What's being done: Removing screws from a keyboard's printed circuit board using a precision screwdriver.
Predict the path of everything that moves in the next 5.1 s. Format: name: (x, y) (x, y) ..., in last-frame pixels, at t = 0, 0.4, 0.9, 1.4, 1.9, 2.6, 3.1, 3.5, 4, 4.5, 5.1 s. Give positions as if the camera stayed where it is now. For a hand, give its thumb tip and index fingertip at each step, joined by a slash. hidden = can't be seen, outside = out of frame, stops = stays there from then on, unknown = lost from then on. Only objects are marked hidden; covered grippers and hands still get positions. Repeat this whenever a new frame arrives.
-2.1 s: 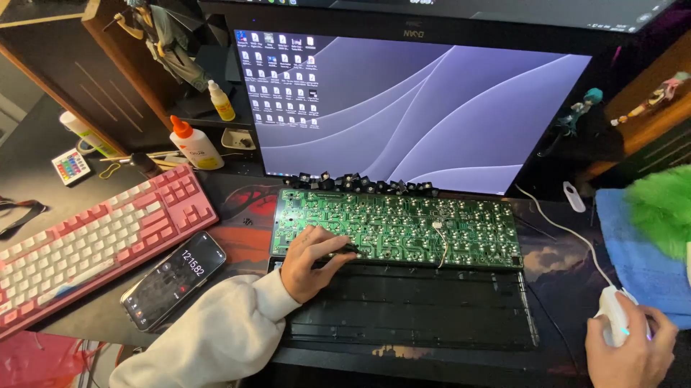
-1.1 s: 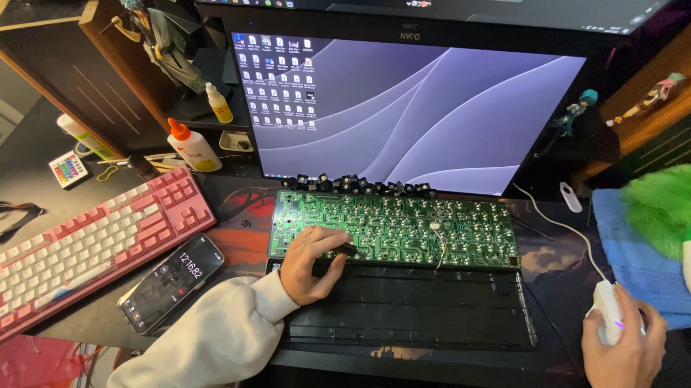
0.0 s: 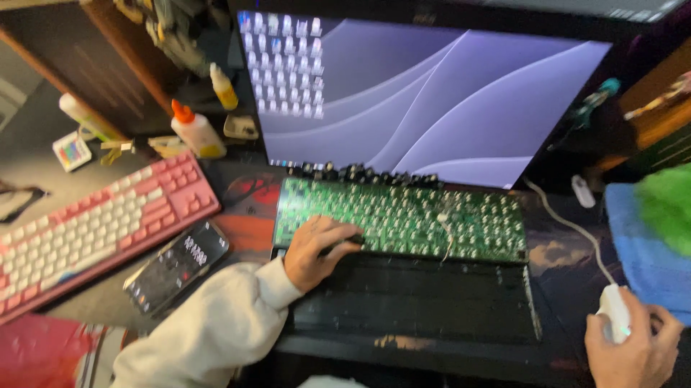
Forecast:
black precision screwdriver: (350, 239) (366, 235) (400, 230) (395, 227) (397, 218) (352, 187) (353, 199) (352, 199) (355, 198) (358, 202) (358, 205)
left hand: (359, 244)/(353, 228) (378, 242)/(373, 221) (395, 237)/(426, 214) (395, 239)/(410, 211) (403, 233)/(404, 199) (363, 200)/(359, 162) (361, 214)/(363, 173) (360, 211)/(361, 174) (365, 207)/(361, 177) (372, 212)/(368, 182) (372, 215)/(369, 190)

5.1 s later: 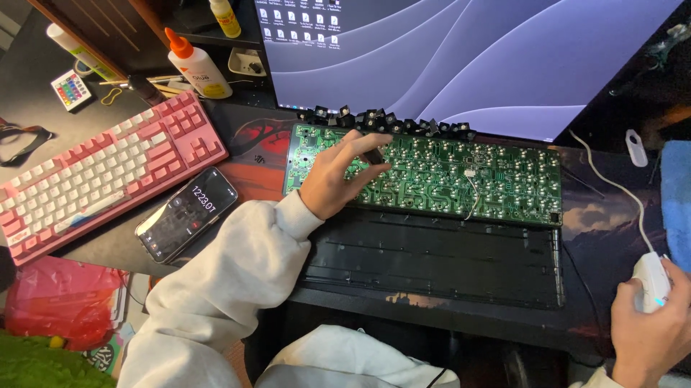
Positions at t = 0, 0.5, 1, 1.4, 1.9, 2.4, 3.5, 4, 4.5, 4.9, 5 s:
black precision screwdriver: (374, 156) (347, 139) (270, 126) (269, 127) (270, 138) (273, 144) (279, 147) (283, 151) (279, 152) (273, 144) (258, 144)
left hand: (389, 169)/(386, 140) (364, 151)/(351, 114) (280, 124)/(270, 97) (279, 125)/(269, 99) (279, 141)/(275, 114) (268, 143)/(280, 115) (280, 139)/(283, 121) (277, 142)/(289, 123) (279, 144)/(282, 128) (283, 142)/(265, 124) (273, 136)/(254, 120)

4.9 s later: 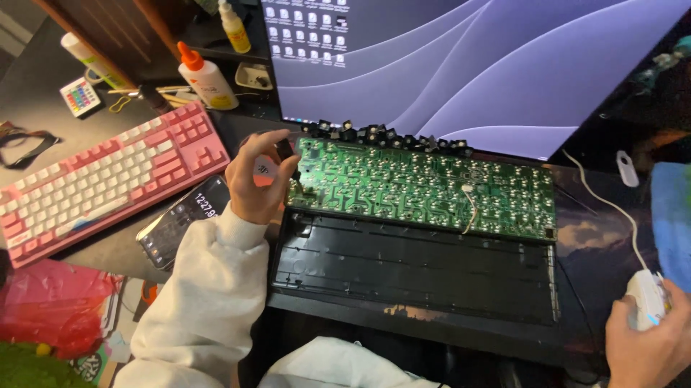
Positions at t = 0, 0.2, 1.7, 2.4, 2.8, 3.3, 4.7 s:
black precision screwdriver: (287, 155) (273, 155) (275, 140) (277, 145) (275, 144) (274, 146) (284, 129)
left hand: (297, 154)/(281, 135) (288, 148)/(271, 132) (276, 142)/(277, 117) (285, 139)/(278, 119) (284, 139)/(275, 117) (288, 139)/(271, 113) (287, 128)/(280, 107)
right hand: (632, 304)/(667, 283) (629, 304)/(662, 282) (629, 302)/(658, 280) (635, 304)/(665, 283) (632, 302)/(653, 280) stops

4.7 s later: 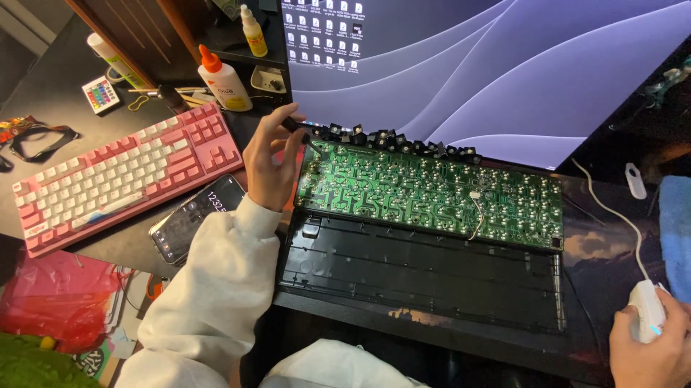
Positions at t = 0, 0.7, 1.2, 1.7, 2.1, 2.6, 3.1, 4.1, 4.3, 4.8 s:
black precision screwdriver: (297, 130) (301, 122) (312, 115) (313, 125) (308, 129) (304, 128) (304, 124) (305, 127) (314, 124) (391, 141)
left hand: (299, 130)/(295, 110) (300, 127)/(300, 97) (323, 120)/(315, 90) (326, 128)/(316, 103) (320, 127)/(309, 106) (313, 122)/(300, 101) (311, 123)/(298, 102) (320, 127)/(311, 103) (318, 133)/(320, 96) (393, 157)/(404, 120)

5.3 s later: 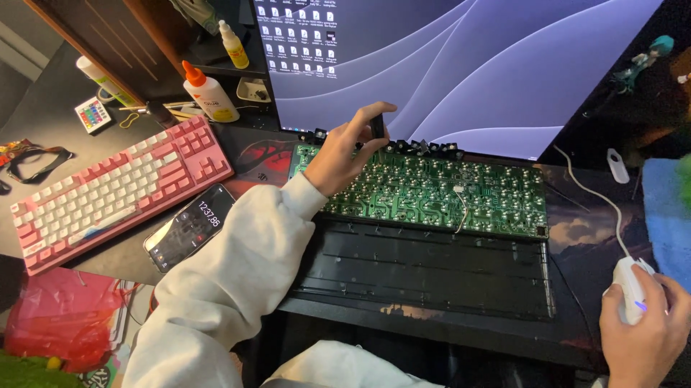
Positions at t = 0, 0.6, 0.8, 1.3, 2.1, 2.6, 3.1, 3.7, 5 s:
black precision screwdriver: (378, 128) (378, 122) (377, 121) (382, 118) (389, 121) (384, 118) (388, 121) stops
left hand: (387, 144)/(392, 110) (399, 140)/(394, 98) (396, 134)/(396, 97) (402, 131)/(401, 101) (403, 132)/(410, 96) (403, 129)/(399, 97) (401, 128)/(409, 94) (400, 127)/(409, 94) (401, 134)/(413, 96)

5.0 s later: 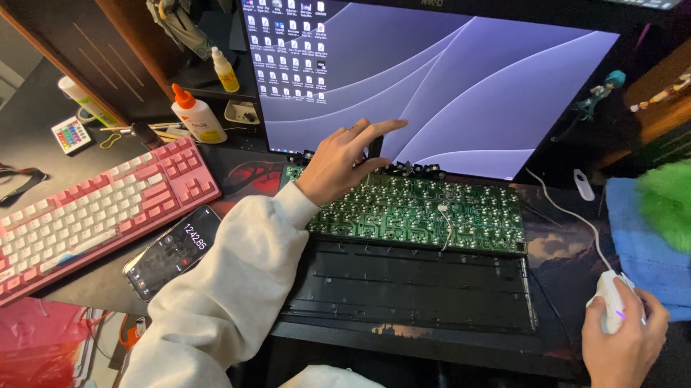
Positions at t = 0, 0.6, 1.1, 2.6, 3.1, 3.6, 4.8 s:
left hand: (389, 158)/(400, 124) (392, 158)/(403, 123) (390, 158)/(399, 138) (391, 160)/(383, 139) (383, 153)/(403, 133) (383, 154)/(400, 130) (379, 170)/(386, 153)

